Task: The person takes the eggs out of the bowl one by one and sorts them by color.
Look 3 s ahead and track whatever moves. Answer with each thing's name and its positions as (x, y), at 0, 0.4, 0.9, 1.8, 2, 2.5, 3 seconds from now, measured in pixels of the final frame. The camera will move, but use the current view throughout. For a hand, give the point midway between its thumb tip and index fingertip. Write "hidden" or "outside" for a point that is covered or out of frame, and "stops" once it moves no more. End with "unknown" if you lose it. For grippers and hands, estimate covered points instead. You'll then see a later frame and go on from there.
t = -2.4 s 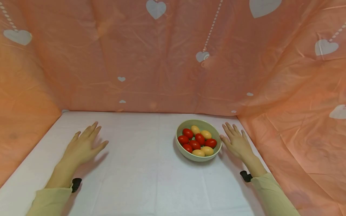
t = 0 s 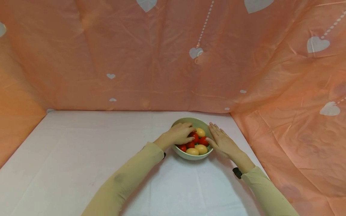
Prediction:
red egg: (195, 137) (195, 137) (196, 138) (196, 136) (196, 135) (189, 130) (165, 127)
left hand: (193, 135) (195, 138) (194, 139) (195, 138) (196, 137) (190, 132) (166, 128)

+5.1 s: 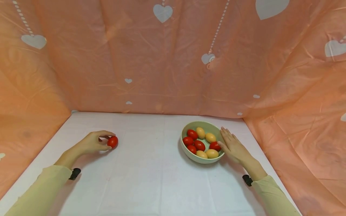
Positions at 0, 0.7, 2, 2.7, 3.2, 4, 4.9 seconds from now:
left hand: (111, 143) (110, 143) (141, 121) (180, 124) (195, 138) (202, 144) (203, 146)

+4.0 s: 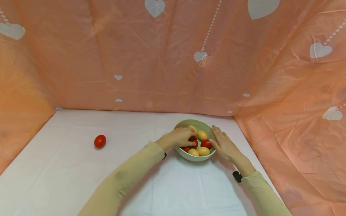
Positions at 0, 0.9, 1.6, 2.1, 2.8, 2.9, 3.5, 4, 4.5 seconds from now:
red egg: (194, 143) (194, 142) (195, 139) (191, 132) (165, 124) (161, 124) (136, 127) (120, 136) (114, 141)
left hand: (194, 142) (195, 144) (196, 139) (192, 133) (165, 125) (161, 124) (136, 128) (120, 137) (114, 142)

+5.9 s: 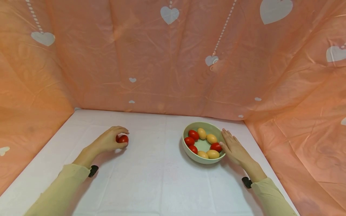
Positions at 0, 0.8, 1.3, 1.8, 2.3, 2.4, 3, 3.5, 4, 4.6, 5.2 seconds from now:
left hand: (125, 139) (150, 130) (173, 131) (192, 134) (196, 137) (196, 137) (196, 138) (199, 139) (199, 140) (199, 138) (196, 134)

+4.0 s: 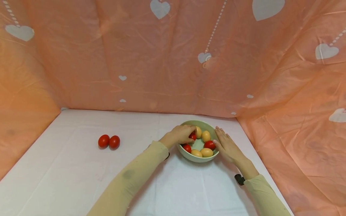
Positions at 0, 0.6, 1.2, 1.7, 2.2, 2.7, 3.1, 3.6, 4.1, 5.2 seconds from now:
red egg: (192, 137) (192, 136) (189, 131) (180, 131) (169, 130) (153, 133) (141, 134) (132, 140) (126, 142) (125, 142)
left hand: (193, 138) (193, 137) (190, 132) (180, 132) (168, 130) (152, 133) (140, 135) (132, 141) (127, 142) (126, 142)

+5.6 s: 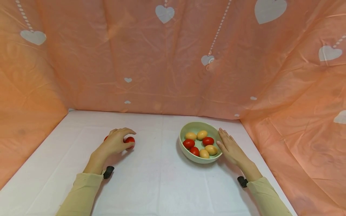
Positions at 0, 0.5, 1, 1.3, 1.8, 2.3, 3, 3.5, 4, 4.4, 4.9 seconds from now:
red egg: (189, 143) (189, 143) (189, 143) (189, 143) (189, 143) (190, 144) (191, 143) (194, 138) (192, 132) (183, 130) (167, 130)
left hand: (132, 139) (142, 133) (161, 131) (173, 132) (190, 138) (191, 144) (191, 145) (196, 140) (193, 133) (184, 130) (170, 130)

